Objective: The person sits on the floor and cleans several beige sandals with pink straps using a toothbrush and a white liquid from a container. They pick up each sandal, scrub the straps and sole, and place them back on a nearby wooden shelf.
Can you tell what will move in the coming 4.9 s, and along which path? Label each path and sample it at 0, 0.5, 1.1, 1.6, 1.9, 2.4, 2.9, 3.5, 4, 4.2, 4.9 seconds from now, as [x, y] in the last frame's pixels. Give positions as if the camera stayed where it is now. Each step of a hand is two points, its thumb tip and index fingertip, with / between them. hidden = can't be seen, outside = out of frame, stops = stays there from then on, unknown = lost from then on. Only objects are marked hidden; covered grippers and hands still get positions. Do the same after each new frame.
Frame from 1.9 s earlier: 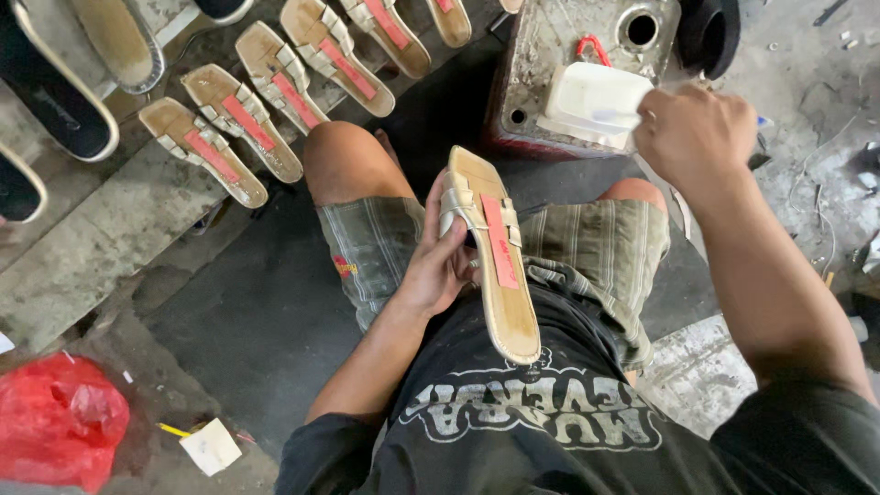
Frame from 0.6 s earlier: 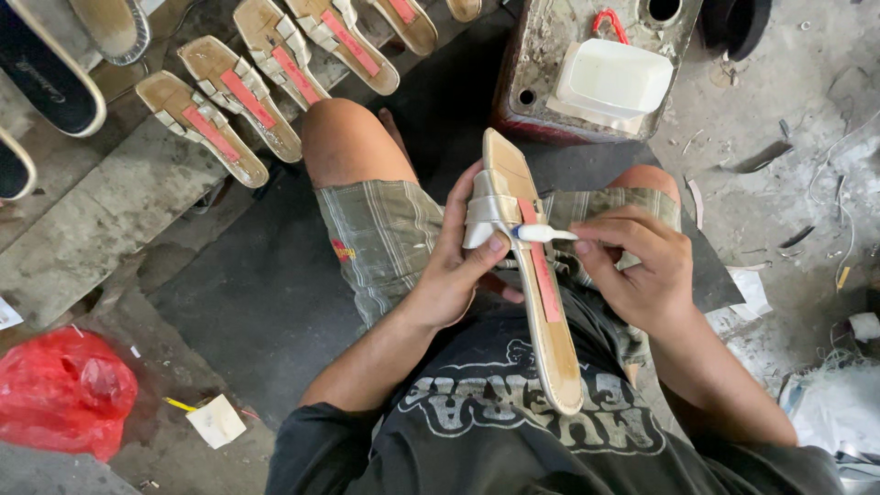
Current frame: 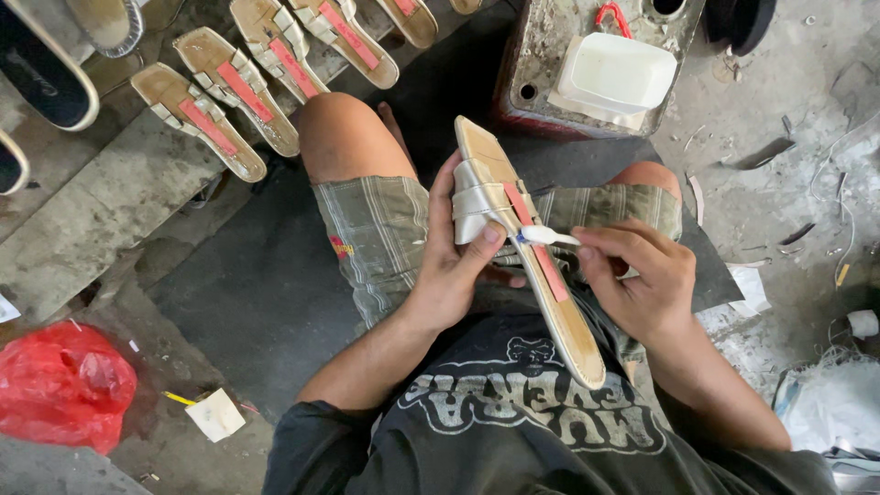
beige sandal with pink strip: [528, 247] [526, 247] [518, 238] [558, 195] [559, 172] [485, 192] [495, 197] [505, 200] [495, 181] [501, 180] [537, 217]
blue and white toothbrush: [567, 241] [567, 233] [573, 258] [659, 285] [680, 179] [683, 80] [614, 189] [552, 243] [550, 264] [557, 265] [570, 226]
left hand: [497, 225]/[459, 153] [492, 223]/[454, 153] [482, 216]/[439, 147] [518, 219]/[458, 128] [534, 206]/[506, 142] [520, 233]/[495, 177] [513, 208]/[490, 187] [519, 204]/[491, 197] [504, 190]/[481, 173] [511, 197]/[491, 165] [549, 279]/[525, 184]
right hand: [588, 245]/[586, 233] [585, 239]/[587, 225] [588, 259]/[592, 249] [608, 236]/[636, 228] [640, 192]/[650, 183] [643, 83]/[638, 78] [628, 202]/[621, 189] [565, 248]/[558, 236] [561, 269]/[562, 260] [567, 270]/[567, 260] [580, 233]/[583, 228]

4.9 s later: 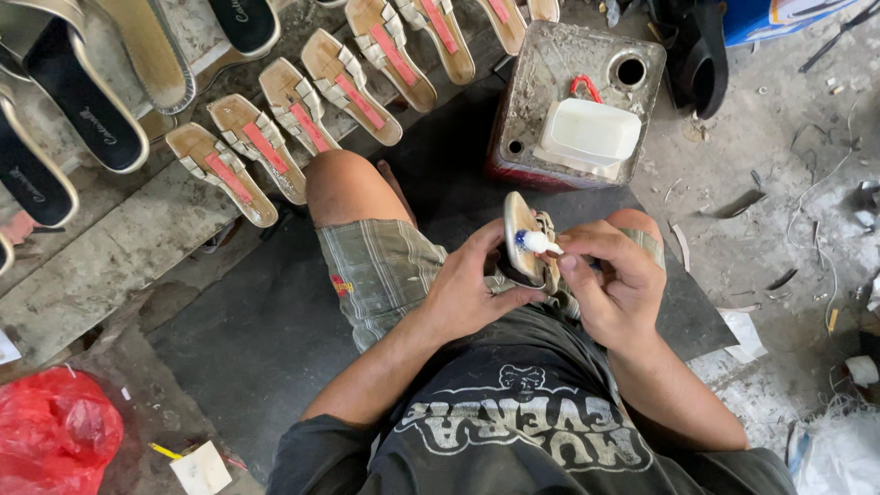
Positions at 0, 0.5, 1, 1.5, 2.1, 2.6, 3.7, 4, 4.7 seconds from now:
beige sandal with pink strip: [527, 245] [546, 247] [545, 246] [526, 229] [518, 224] [509, 213] [473, 204] [479, 237] [336, 246]
blue and white toothbrush: [554, 249] [601, 177] [588, 191] [571, 241] [564, 280] [560, 297] [572, 227] [556, 197] [465, 201]
left hand: [539, 301]/[514, 216] [525, 294]/[526, 216] [516, 286]/[524, 207] [505, 268]/[508, 189] [493, 254]/[503, 186] [479, 237]/[494, 179] [475, 246]/[499, 219] [498, 285]/[486, 248] [380, 279]/[288, 246]
right hand: [563, 255]/[565, 249] [611, 186]/[613, 176] [599, 199]/[603, 189] [578, 242]/[582, 236] [573, 267]/[579, 265] [580, 286]/[576, 281] [583, 206]/[556, 212] [570, 192]/[538, 181] [460, 199]/[451, 207]

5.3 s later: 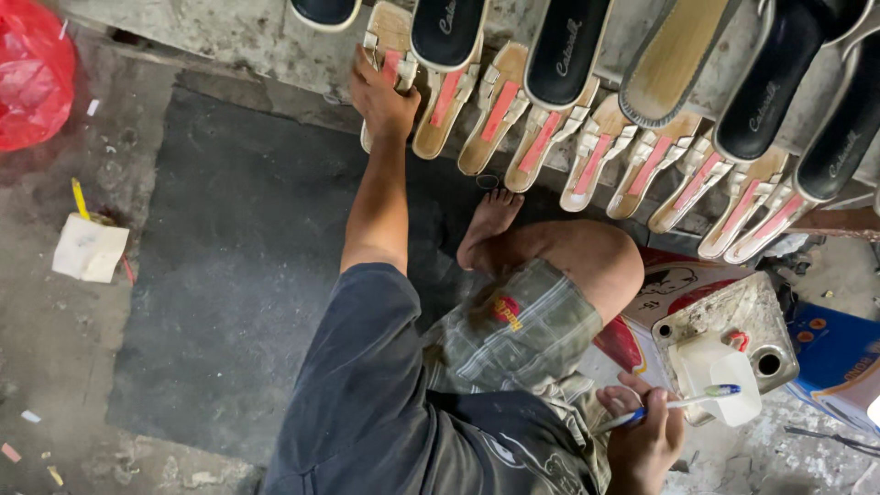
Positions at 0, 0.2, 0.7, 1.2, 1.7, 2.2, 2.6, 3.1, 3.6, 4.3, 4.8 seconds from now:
beige sandal with pink strip: [388, 66] [387, 66] [408, 77] stops
beige sandal with pink strip: hidden hidden hidden hidden [351, 171] [624, 355] [604, 377] [651, 356] [672, 374] [678, 380] [697, 426]
blue and white toothbrush: [667, 406] [661, 408] [666, 423] [644, 406] [640, 384] [676, 412] [717, 386] [712, 420] [648, 415] [658, 451] [673, 443]
left hand: [417, 82]/[352, 33] [417, 77]/[352, 25] [191, 66]/[90, 85] outside [445, 277]/[426, 238] [619, 290]/[650, 284] [610, 346]/[607, 306] [637, 403]/[652, 323] [626, 423]/[667, 406] [627, 426]/[673, 411] [647, 460]/[710, 426]
right hand: [666, 390]/[651, 380] [659, 389]/[648, 380] [667, 376]/[660, 377] [636, 364]/[618, 369] [606, 374]/[613, 375] [622, 421]/[640, 420] [709, 386]/[717, 377] [719, 436]/[717, 420] [644, 431]/[657, 421] [658, 455]/[673, 451] [671, 454]/[682, 452]

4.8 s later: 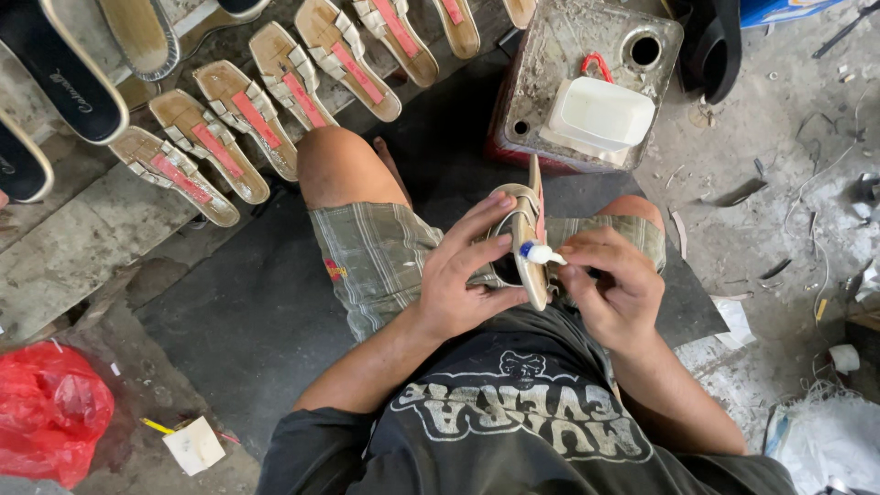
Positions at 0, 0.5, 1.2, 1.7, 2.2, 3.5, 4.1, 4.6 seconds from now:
beige sandal with pink strip: [531, 237] [541, 271] [547, 275] [552, 300] [557, 313] [523, 270] [537, 281] [537, 282]
blue and white toothbrush: [558, 258] [571, 250] [569, 270] [583, 288] [587, 252] [561, 233] [562, 230] [559, 246]
left hand: [536, 298]/[512, 236] [544, 334]/[524, 234] [537, 331]/[514, 211] [526, 326]/[519, 204] [523, 333]/[532, 214] [493, 254]/[485, 184] [511, 270]/[504, 192] [497, 243]/[491, 182]
right hand: [568, 269]/[569, 259] [587, 256]/[588, 246] [578, 269]/[582, 262] [591, 286]/[595, 276] [601, 253]/[598, 244] [576, 236]/[574, 226] [579, 236]/[578, 227] [573, 253]/[576, 246]

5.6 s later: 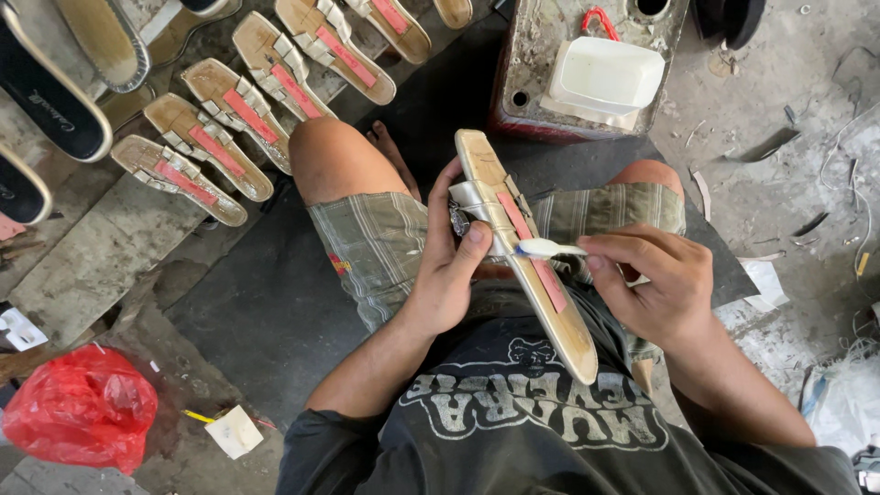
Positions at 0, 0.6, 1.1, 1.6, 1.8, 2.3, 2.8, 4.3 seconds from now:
beige sandal with pink strip: [524, 254] [519, 220] [584, 186] [499, 177] [481, 191] [499, 223] [506, 224] [543, 233]
blue and white toothbrush: [571, 250] [623, 307] [686, 235] [688, 79] [697, 86] [573, 228] [550, 243] [587, 191]
left hand: [480, 226]/[465, 161] [452, 183]/[457, 146] [553, 220]/[521, 143] [513, 218]/[479, 161] [515, 224]/[470, 166] [518, 226]/[477, 205] [519, 224]/[481, 208] [537, 291]/[537, 191]
right hand: [590, 250]/[587, 241] [589, 313]/[609, 272] [645, 200]/[662, 190] [642, 83]/[636, 73] [657, 95]/[653, 85] [593, 235]/[585, 220] [563, 248]/[557, 237] [595, 201]/[602, 189]

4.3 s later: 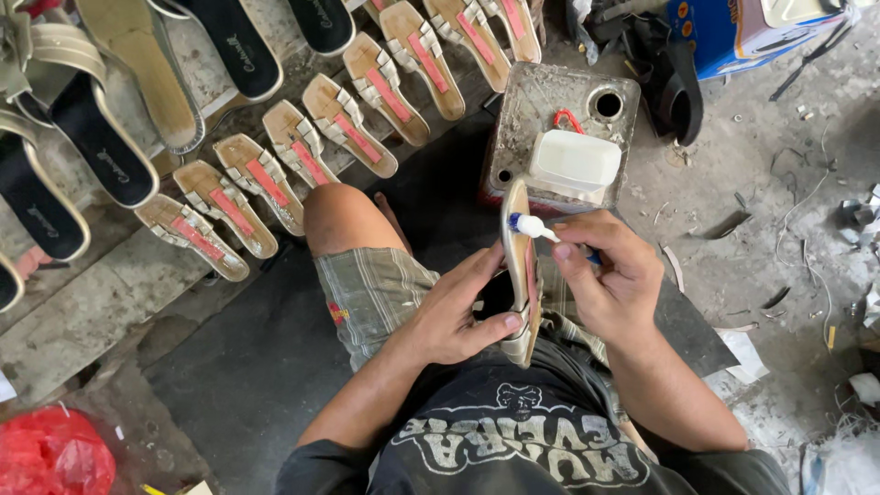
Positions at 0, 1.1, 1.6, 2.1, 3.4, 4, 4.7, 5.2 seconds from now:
beige sandal with pink strip: [520, 272] [491, 259] [505, 292] [470, 243] [488, 234] [495, 240] [489, 238] [488, 238]
blue and white toothbrush: [553, 237] [543, 284] [557, 199] [567, 207] [530, 278] [541, 266] [527, 306] [525, 293]
left hand: [517, 322]/[513, 239] [487, 296]/[474, 204] [478, 301]/[503, 241] [427, 232]/[468, 216] [474, 252]/[478, 214] [480, 261]/[484, 222] [465, 245]/[480, 216] [464, 246]/[478, 216]
right hand: [560, 245]/[564, 234] [554, 282]/[558, 277] [569, 220]/[566, 209] [577, 216]/[571, 205] [541, 277]/[542, 269] [557, 269]/[554, 260] [545, 298]/[538, 291] [543, 292]/[541, 286]

